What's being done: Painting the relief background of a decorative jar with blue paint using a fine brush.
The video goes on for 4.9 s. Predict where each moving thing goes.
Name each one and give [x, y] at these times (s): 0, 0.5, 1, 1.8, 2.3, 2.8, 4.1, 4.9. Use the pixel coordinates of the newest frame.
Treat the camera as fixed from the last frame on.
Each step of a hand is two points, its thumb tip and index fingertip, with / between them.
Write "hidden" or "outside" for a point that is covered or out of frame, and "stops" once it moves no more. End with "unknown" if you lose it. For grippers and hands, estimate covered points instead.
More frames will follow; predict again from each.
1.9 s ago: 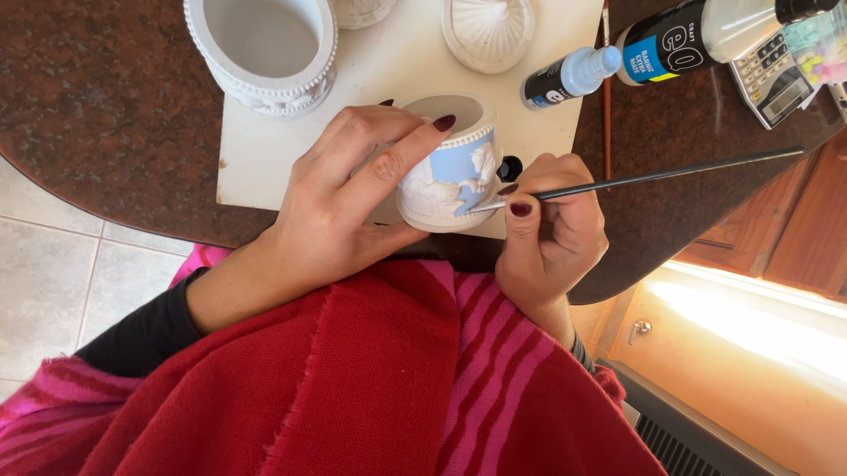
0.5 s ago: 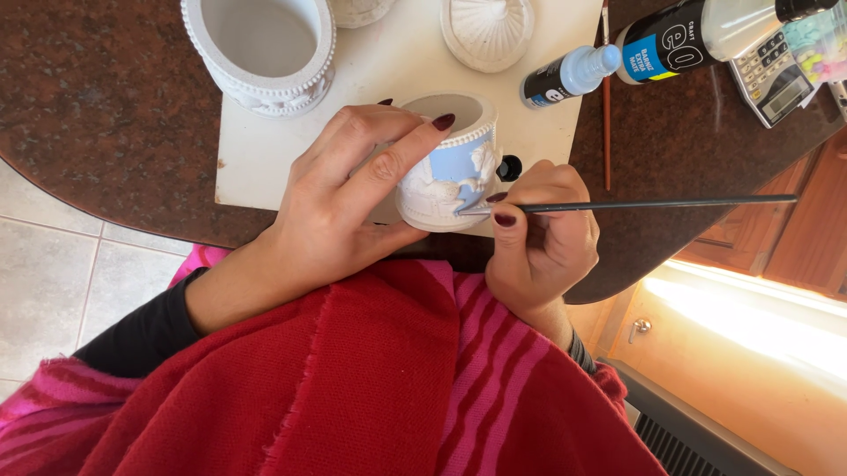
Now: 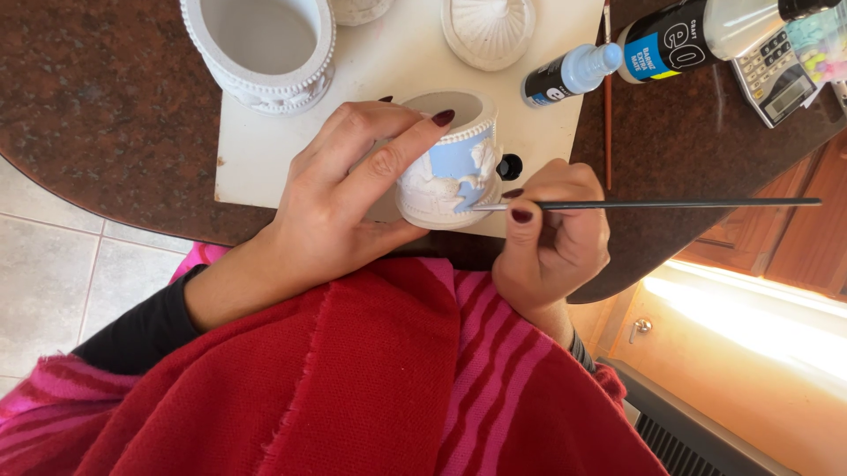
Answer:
small white and blue relief jar: [447, 161] [447, 160] [448, 162] [448, 162] [436, 163] [425, 166] stops
fine black-handled paintbrush: [643, 204] [647, 204] [636, 213] [665, 219] [616, 182] [621, 175] [606, 215] [598, 222]
left hand: [433, 214]/[438, 126] [432, 214]/[438, 125] [431, 217]/[438, 127] [424, 222]/[437, 128] [417, 222]/[420, 122] [438, 212]/[399, 122] [441, 212]/[417, 123] [444, 215]/[424, 124]
right hand: [521, 196]/[526, 197] [511, 195]/[519, 194] [518, 203]/[522, 200] [543, 193]/[543, 191] [532, 167]/[536, 164] [521, 166]/[526, 159] [492, 211]/[495, 204] [480, 219]/[482, 207]

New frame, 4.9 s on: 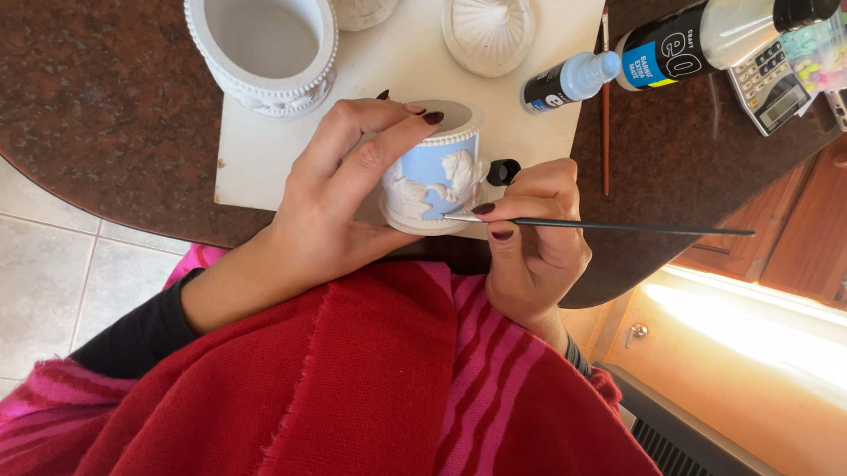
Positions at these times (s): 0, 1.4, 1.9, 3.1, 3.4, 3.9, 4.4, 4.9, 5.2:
fine black-handled paintbrush: [598, 225] [610, 223] [623, 199] [606, 200] [608, 201] [616, 200] [626, 199] [616, 232] [612, 253]
left hand: [447, 216]/[431, 126] [449, 217]/[432, 127] [444, 229]/[448, 139] [440, 230]/[441, 138] [439, 229]/[442, 137] [440, 228]/[443, 139] [438, 229]/[442, 140] [432, 222]/[430, 124] [430, 221]/[430, 126]
right hand: [483, 220]/[485, 209] [490, 215]/[493, 209] [468, 214]/[490, 207] [457, 208]/[484, 204] [459, 208]/[484, 202] [464, 209]/[489, 203] [472, 201]/[494, 198] [544, 222]/[564, 209] [520, 222]/[552, 220]

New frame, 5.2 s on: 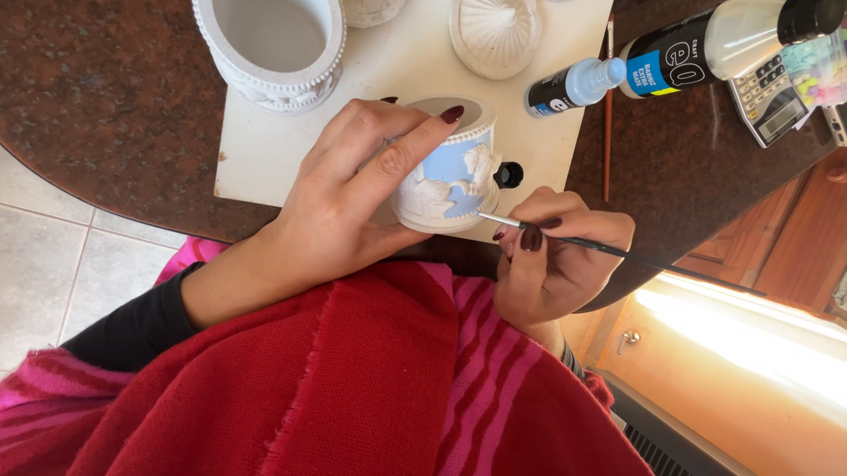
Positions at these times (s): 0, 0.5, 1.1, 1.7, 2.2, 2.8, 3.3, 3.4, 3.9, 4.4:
fine black-handled paintbrush: [621, 254] [607, 266] [599, 283] [555, 294] [570, 301] [570, 295] stops
right hand: [529, 221]/[562, 220] [512, 228]/[545, 229] [521, 237]/[557, 235] [488, 243]/[525, 244] [503, 248]/[540, 250] [506, 241]/[545, 245] [504, 236]/[542, 243] [500, 236]/[539, 240] [507, 238]/[544, 245] [509, 236]/[544, 242]

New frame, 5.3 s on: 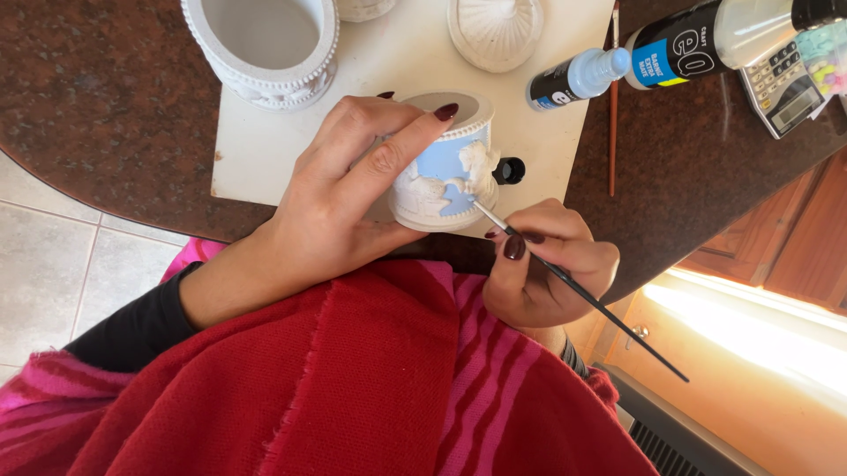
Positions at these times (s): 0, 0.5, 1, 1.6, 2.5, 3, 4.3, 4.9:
small white and blue relief jar: [442, 163] [440, 162] [441, 161] [439, 166] [439, 167] [425, 178] [416, 173] [415, 168]
fine black-handled paintbrush: [578, 290] [584, 282] [588, 280] [576, 302] [603, 297] [621, 203] [568, 276] [535, 309]
left hand: [439, 217]/[443, 122] [440, 220]/[442, 121] [441, 217]/[439, 118] [434, 222]/[438, 122] [435, 229]/[437, 127] [434, 231]/[433, 144] [426, 231]/[412, 131] [437, 227]/[408, 120]
right hand: [513, 235]/[549, 241] [519, 234]/[554, 239] [518, 233]/[553, 236] [505, 238]/[543, 243] [522, 243]/[564, 249] [556, 171]/[561, 174] [499, 237]/[541, 229] [467, 236]/[499, 242]

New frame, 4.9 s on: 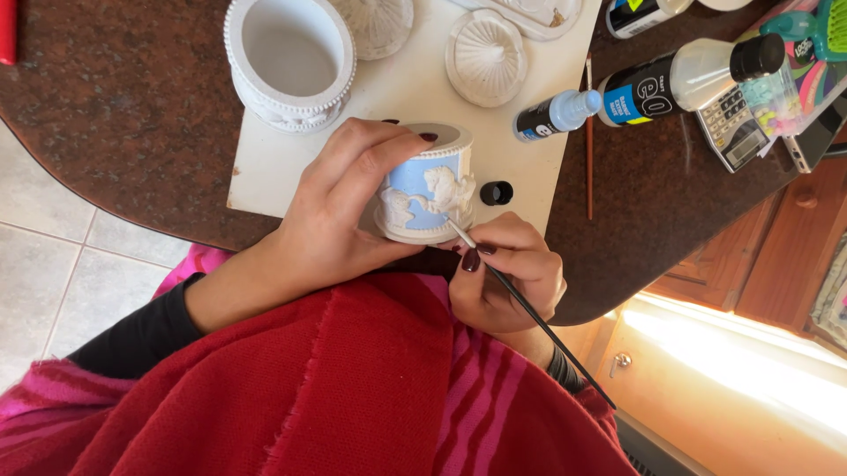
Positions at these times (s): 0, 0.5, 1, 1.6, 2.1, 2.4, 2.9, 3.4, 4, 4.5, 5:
fine black-handled paintbrush: [529, 311] [521, 311] [521, 311] [522, 312] [525, 315] [533, 314] [527, 305] [508, 311] [507, 307] [510, 306] [518, 304]
right hand: [468, 246]/[497, 250] [467, 241]/[490, 248] [463, 240]/[487, 249] [465, 239]/[487, 249] [465, 241]/[487, 247] [467, 253]/[492, 254] [476, 245]/[500, 251] [465, 253]/[477, 254] [461, 249]/[475, 249] [463, 247]/[475, 249] [472, 247]/[484, 249]

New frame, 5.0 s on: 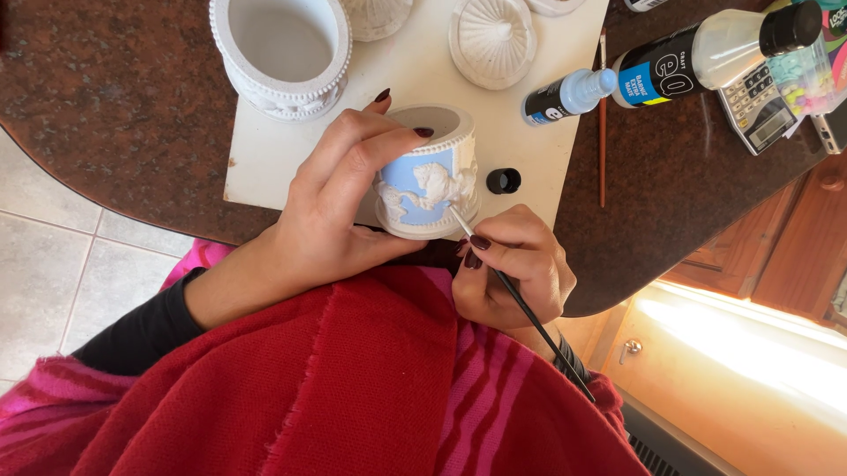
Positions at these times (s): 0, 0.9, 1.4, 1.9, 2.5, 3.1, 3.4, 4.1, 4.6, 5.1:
fine black-handled paintbrush: [521, 303] [525, 303] [528, 306] [531, 310] [530, 307] [527, 310] [586, 222] [576, 205] [577, 214] [584, 218]
left hand: [439, 225]/[420, 140] [439, 223]/[424, 143] [441, 229]/[428, 143] [437, 227]/[423, 144] [439, 227]/[425, 144] [442, 226]/[429, 143] [434, 223]/[426, 139] [423, 221]/[417, 128] stops
right hand: [473, 243]/[486, 244] [473, 245]/[486, 244] [478, 248]/[490, 247] [481, 247]/[490, 246] [477, 245]/[490, 245] [478, 251]/[486, 249] [552, 222]/[567, 209] [497, 209]/[502, 195] [492, 214]/[496, 200] [496, 214]/[503, 201]

